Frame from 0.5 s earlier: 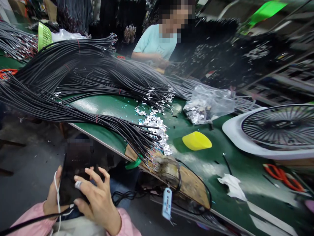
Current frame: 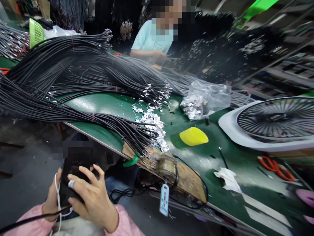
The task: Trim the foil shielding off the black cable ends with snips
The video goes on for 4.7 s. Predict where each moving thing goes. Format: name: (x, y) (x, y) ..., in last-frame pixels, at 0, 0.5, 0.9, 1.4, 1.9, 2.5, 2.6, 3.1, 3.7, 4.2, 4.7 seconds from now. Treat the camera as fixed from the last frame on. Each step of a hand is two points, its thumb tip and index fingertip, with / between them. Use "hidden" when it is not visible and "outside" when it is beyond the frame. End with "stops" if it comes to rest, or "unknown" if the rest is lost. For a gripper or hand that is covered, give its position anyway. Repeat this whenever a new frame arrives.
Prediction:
right hand: (73, 199)/(69, 189) (77, 206)/(65, 211) (83, 205)/(72, 195) (85, 200)/(72, 213) (85, 201)/(73, 213) (83, 203)/(72, 201) (82, 204)/(75, 196) (82, 203)/(77, 193) (75, 211)/(72, 199) (77, 208)/(72, 199) (78, 207)/(75, 197)

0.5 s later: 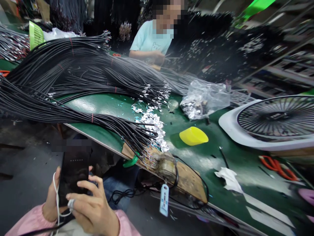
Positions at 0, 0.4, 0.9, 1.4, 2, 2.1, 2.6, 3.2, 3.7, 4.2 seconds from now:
left hand: (63, 168)/(81, 166) (60, 165)/(82, 162) (60, 165)/(81, 162) (60, 166)/(80, 162) (59, 165)/(79, 161) (59, 165)/(79, 161) (60, 165)/(79, 162) (61, 166)/(81, 162) (61, 167)/(81, 162) (55, 171)/(79, 165)
right hand: (77, 206)/(65, 212) (82, 206)/(72, 196) (85, 201)/(71, 214) (84, 202)/(73, 214) (83, 204)/(72, 202) (81, 205)/(75, 197) (82, 203)/(76, 194) (74, 212)/(71, 200) (77, 209)/(72, 200) (78, 208)/(75, 198)

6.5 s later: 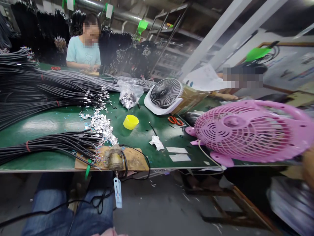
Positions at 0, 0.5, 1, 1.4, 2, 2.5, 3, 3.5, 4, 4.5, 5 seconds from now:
small dark snips: hidden hidden hidden hidden (107, 117) (99, 113) (99, 128) (101, 127) (100, 129) stops
black cable with foil end: hidden hidden hidden (81, 124) (80, 120) (82, 133) (81, 122) stops

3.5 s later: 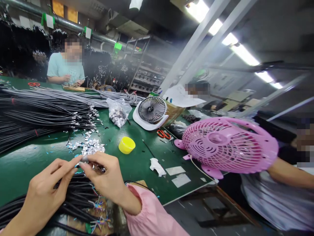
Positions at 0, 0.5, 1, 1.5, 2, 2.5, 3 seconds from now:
small dark snips: (98, 168) (97, 169) (95, 170) (96, 173) (100, 177) (100, 180) (96, 193)
black cable with foil end: (75, 166) (74, 169) (71, 167) (73, 167) (74, 173) (75, 180) (75, 172)
left hand: (74, 168)/(85, 160) (74, 167)/(78, 171) (73, 166)/(71, 183) (74, 165)/(68, 189) (76, 171)/(79, 179) (77, 177)/(75, 194) (75, 167)/(76, 181)
right hand: (80, 163)/(79, 164) (83, 168)/(78, 166) (81, 168)/(76, 175) (81, 169)/(82, 183) (81, 170)/(81, 178) (84, 169)/(77, 173) (82, 175)/(79, 180)

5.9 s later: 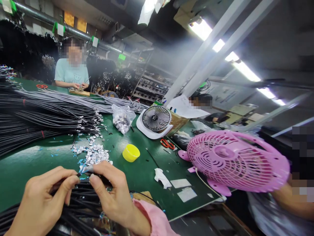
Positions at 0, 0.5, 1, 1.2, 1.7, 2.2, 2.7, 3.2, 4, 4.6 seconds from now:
small dark snips: (105, 180) (105, 180) (101, 186) (108, 185) (109, 168) (132, 154) (120, 156) (110, 175) (111, 180) (107, 182)
black cable with foil end: (78, 175) (80, 178) (82, 177) (83, 182) (85, 181) (81, 182) (81, 182) (80, 175) stops
left hand: (77, 175)/(71, 194) (83, 179)/(83, 189) (81, 175)/(86, 184) (81, 179)/(85, 193) (87, 178)/(85, 195) (84, 179)/(76, 202) (80, 179)/(67, 193) (87, 178)/(81, 183) (91, 178)/(83, 186) (83, 179)/(84, 183)
right hand: (91, 178)/(82, 174) (87, 177)/(88, 178) (90, 176)/(91, 191) (86, 182)/(88, 192) (93, 174)/(98, 186) (107, 152)/(111, 167) (105, 154)/(107, 171) (91, 169)/(86, 178) (93, 172)/(96, 189) (91, 176)/(95, 190)

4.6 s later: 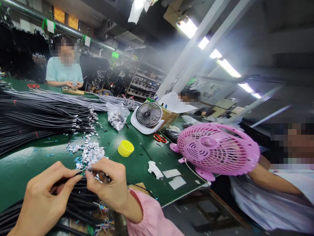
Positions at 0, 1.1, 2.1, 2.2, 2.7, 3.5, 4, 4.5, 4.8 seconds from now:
small dark snips: (103, 177) (99, 179) (99, 176) (99, 176) (99, 176) (101, 176) (108, 170) (108, 170) (107, 167)
black cable with foil end: (78, 174) (71, 174) (72, 173) (72, 174) (72, 174) (75, 171) (76, 173) (77, 174) (78, 176)
left hand: (80, 175)/(81, 179) (70, 173)/(68, 183) unknown
right hand: (88, 173)/(91, 185) (81, 175)/(74, 175) (81, 174)/(76, 173) (80, 175)/(76, 173) (82, 174)/(76, 174) (83, 172)/(77, 171) (85, 169)/(85, 173) (87, 171)/(86, 172) (84, 173)/(87, 179)

